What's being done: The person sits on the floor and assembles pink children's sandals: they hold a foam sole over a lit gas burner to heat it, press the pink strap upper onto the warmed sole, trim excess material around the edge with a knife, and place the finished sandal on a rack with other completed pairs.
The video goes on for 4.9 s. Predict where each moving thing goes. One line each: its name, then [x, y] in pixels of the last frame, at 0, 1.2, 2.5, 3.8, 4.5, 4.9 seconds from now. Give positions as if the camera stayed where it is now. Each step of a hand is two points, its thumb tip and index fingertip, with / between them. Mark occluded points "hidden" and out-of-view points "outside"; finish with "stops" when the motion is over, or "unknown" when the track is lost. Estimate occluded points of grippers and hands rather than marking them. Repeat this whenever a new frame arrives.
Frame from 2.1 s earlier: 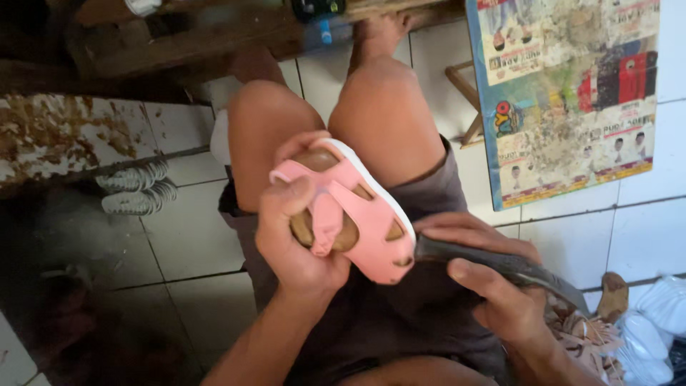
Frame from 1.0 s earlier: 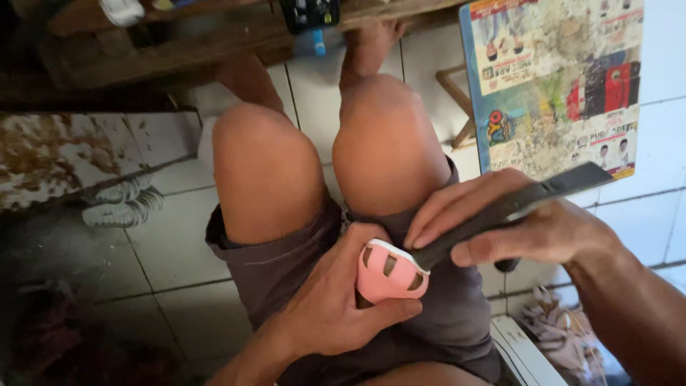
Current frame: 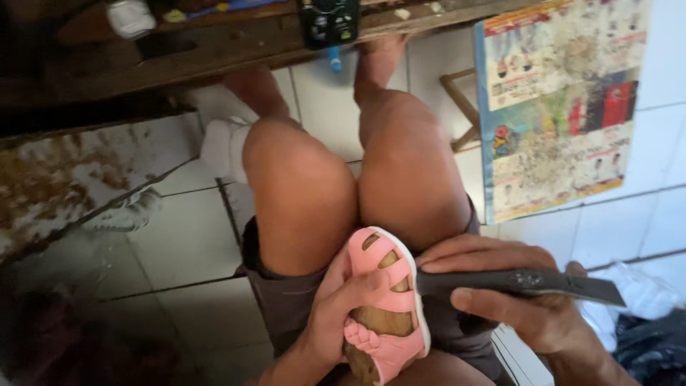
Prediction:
pink sandal with white sole: [386, 300] [356, 259] [370, 262] [399, 268] [345, 224] [333, 205]
black cobbler's hammer: [514, 284] [506, 308] [510, 255] [565, 240] [505, 281] [504, 285]
left hand: [376, 276]/[392, 243] [349, 236]/[348, 198] [374, 245]/[367, 206] [420, 293]/[391, 245] [352, 214]/[337, 191] [350, 194]/[318, 171]
right hand: [469, 302]/[444, 276] [445, 299]/[428, 272] [460, 246]/[434, 221] [465, 263]/[429, 238] [489, 279]/[447, 240] [461, 267]/[443, 226]

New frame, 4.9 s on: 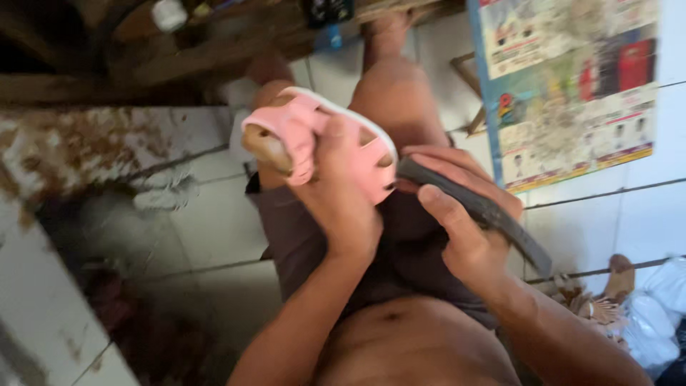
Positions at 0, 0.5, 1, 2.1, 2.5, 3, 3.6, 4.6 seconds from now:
pink sandal with white sole: [319, 142] [325, 143] [326, 162] [348, 193] [343, 188] [347, 187] [348, 191] [411, 186]
black cobbler's hammer: [477, 209] [477, 210] [481, 199] [502, 200] [484, 193] [471, 170] [478, 170] [517, 116]
left hand: [332, 128]/[307, 113] [324, 130]/[305, 112] [362, 163]/[321, 130] [306, 181]/[323, 146] [342, 194]/[335, 135] [348, 196]/[349, 138] [352, 204]/[358, 146] [450, 250]/[412, 131]
right hand: [434, 191]/[422, 162] [437, 209]/[418, 180] [454, 200]/[425, 181] [468, 225]/[435, 205] [434, 215]/[414, 196] [430, 196]/[407, 174] [441, 196]/[415, 180] [492, 119]/[501, 91]

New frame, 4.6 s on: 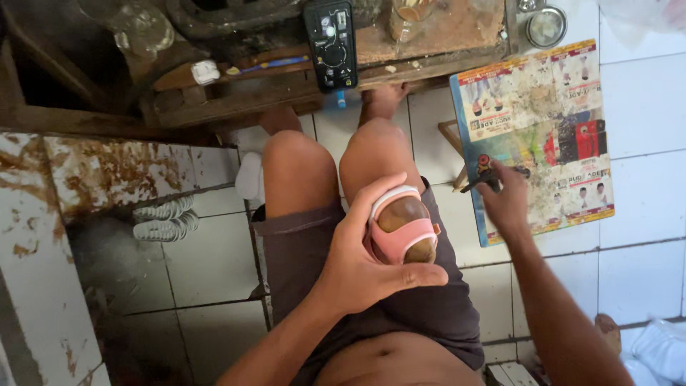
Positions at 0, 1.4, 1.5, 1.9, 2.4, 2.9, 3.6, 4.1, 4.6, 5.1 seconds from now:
pink sandal with white sole: [403, 227] [391, 229] [370, 195] [357, 154] [364, 189] [369, 215] [412, 226] [397, 241] [397, 248] [419, 222]
left hand: [435, 283]/[405, 182] [345, 189]/[351, 147] [356, 171]/[374, 156] [366, 180]/[352, 132] [364, 207]/[370, 167] [328, 171]/[375, 130] [429, 261]/[388, 207] [413, 271]/[370, 219] [412, 267]/[367, 230] [439, 250]/[387, 213]
right hand: [473, 179]/[480, 156] [377, 275]/[397, 256] [378, 247]/[371, 254] [362, 159]/[359, 101] [374, 199]/[367, 147] [407, 246]/[393, 196] [411, 247]/[458, 221] [409, 259]/[450, 231] [409, 277]/[438, 244] [410, 255]/[457, 218]

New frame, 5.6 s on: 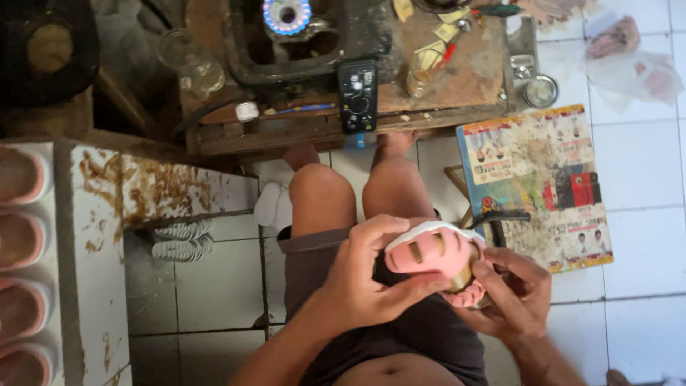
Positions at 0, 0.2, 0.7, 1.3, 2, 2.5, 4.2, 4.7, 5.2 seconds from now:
pink sandal with white sole: [437, 257] [440, 261] [450, 260] [584, 214] [581, 187] [479, 128] hidden hidden hidden
left hand: [443, 283]/[400, 225] [435, 289]/[414, 234] [440, 267]/[425, 231] [429, 262]/[431, 230] [433, 251]/[439, 231] [437, 211]/[399, 148] unknown
right hand: [442, 291]/[476, 262] [456, 299]/[476, 274] [478, 296]/[492, 265] [570, 216]/[593, 230] [605, 201]/[571, 185] [486, 167]/[461, 167] [361, 173]/[353, 161] [353, 179]/[344, 165] [346, 179]/[341, 163]

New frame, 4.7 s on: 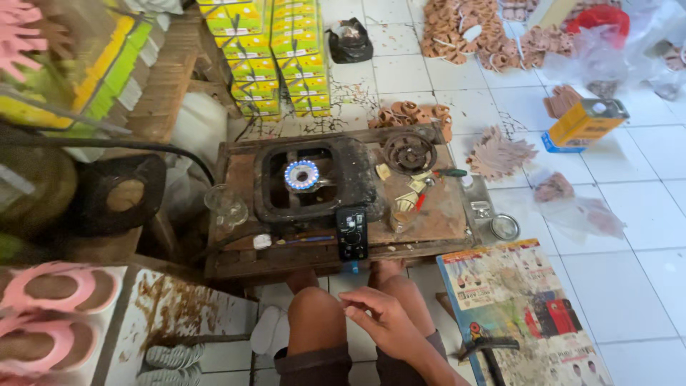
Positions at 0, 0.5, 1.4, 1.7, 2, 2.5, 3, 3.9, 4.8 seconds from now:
pink sandal upper on wooden last: hidden hidden outside outside [329, 312] [399, 240] [396, 239] [377, 239] [372, 239]
white foam sole: hidden hidden hidden hidden hidden hidden [268, 331] [291, 161] [228, 177]
right hand: [349, 311]/[342, 298] [344, 311]/[339, 296] [339, 309]/[333, 293] outside/[273, 324] [321, 307]/[309, 306] [421, 218]/[389, 214] [418, 217]/[385, 217] [391, 214]/[371, 214] [388, 214]/[365, 216]

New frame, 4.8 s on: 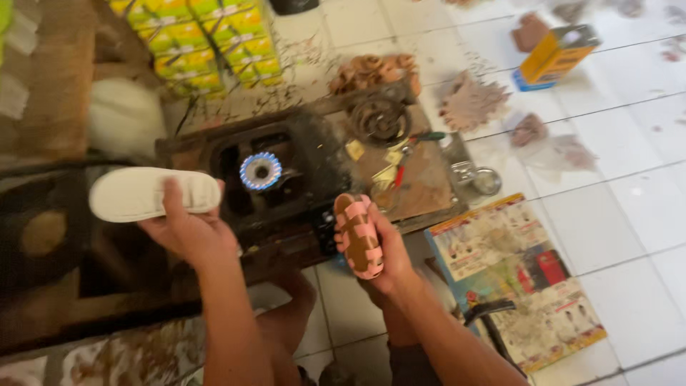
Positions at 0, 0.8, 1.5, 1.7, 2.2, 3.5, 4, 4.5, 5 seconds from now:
pink sandal upper on wooden last: [359, 236] [352, 238] [356, 237] [358, 234] [317, 191] [233, 155] [364, 241] [371, 335] [353, 352]
white foam sole: [154, 194] [200, 184] [186, 179] [207, 139] [219, 178] [282, 251] [275, 268] [326, 338] [326, 355]
left hand: [171, 178]/[143, 179] [205, 174]/[174, 171] [182, 191]/[182, 167] [217, 170]/[197, 138] [240, 204]/[208, 178] [259, 244]/[266, 219] [236, 261]/[264, 236] [293, 332]/[307, 286] [304, 348]/[319, 305]
right hand: [374, 204]/[346, 209] [366, 205]/[337, 212] [370, 205]/[341, 209] [373, 204]/[346, 206] [317, 171]/[310, 169] [225, 164]/[238, 147] [380, 207]/[342, 214] [364, 363]/[378, 300] [348, 384]/[367, 319]

